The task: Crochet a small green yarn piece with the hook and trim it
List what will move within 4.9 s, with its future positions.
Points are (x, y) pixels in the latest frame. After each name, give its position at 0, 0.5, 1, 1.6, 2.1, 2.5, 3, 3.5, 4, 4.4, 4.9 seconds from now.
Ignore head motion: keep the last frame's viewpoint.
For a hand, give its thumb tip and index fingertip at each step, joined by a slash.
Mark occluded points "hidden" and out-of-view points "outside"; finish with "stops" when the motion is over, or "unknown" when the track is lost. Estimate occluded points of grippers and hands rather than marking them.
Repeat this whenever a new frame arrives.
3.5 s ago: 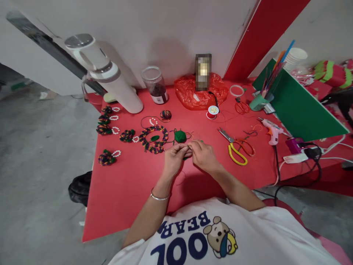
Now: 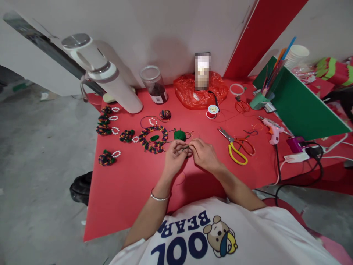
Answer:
small green crocheted piece: (189, 150) (189, 150) (189, 149) (189, 149) (189, 149) (188, 150) (189, 154) (186, 157) (188, 151) stops

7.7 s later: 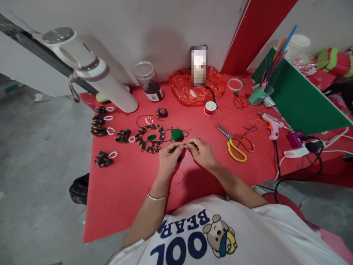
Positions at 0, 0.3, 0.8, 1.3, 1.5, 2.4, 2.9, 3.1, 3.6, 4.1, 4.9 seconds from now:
small green crocheted piece: (180, 159) (180, 160) (180, 160) (179, 160) (180, 160) (180, 160) (184, 150) (182, 152) (183, 155) stops
left hand: (183, 145)/(185, 145) (182, 145)/(184, 145) (182, 145)/(185, 145) (180, 145)/(184, 145) (180, 145)/(184, 146) (185, 149)/(180, 142) (183, 145)/(183, 146) (180, 142)/(180, 144) (186, 147)/(184, 145) (177, 139)/(180, 145) (181, 142)/(180, 146)
right hand: (187, 144)/(186, 145) (186, 145)/(185, 146) (185, 147)/(185, 146) (184, 147)/(184, 147) (184, 146)/(184, 148) (186, 146)/(184, 149) (187, 145)/(184, 148) (186, 145)/(184, 148) (186, 145)/(187, 148) (184, 146)/(186, 148) (182, 151)/(185, 153)

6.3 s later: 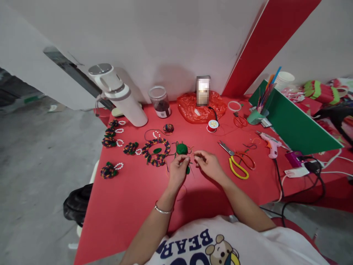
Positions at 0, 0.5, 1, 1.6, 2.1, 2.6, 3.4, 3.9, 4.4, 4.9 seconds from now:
right hand: (195, 157)/(193, 156) (198, 96)/(211, 89) (196, 93)/(210, 86) (196, 93)/(210, 86) (196, 93)/(209, 86) (198, 96)/(212, 86) (196, 93)/(211, 85) (193, 142)/(190, 140) (189, 165)/(187, 158) (189, 159)/(187, 158)

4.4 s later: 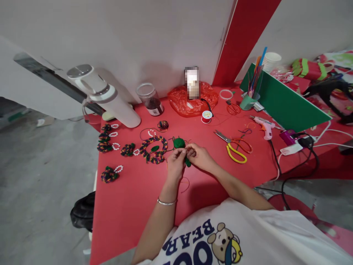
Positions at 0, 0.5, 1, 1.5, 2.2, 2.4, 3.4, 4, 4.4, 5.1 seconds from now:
right hand: (188, 157)/(185, 151) (187, 151)/(185, 151) (187, 149)/(188, 151) (188, 152)/(188, 154) (187, 151)/(185, 150) (189, 150)/(188, 151) (188, 152)/(183, 144) (188, 151)/(187, 153) (188, 151)/(187, 149) (187, 151)/(187, 154)

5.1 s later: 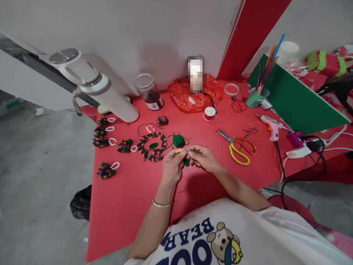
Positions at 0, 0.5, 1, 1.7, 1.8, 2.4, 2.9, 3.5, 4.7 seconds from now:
right hand: (187, 151)/(187, 154) (186, 155)/(187, 157) (187, 154)/(187, 152) (188, 153)/(186, 153) (189, 153)/(185, 153) (189, 156)/(189, 160) (190, 160)/(185, 161) (190, 159)/(185, 161) (190, 156)/(184, 157)

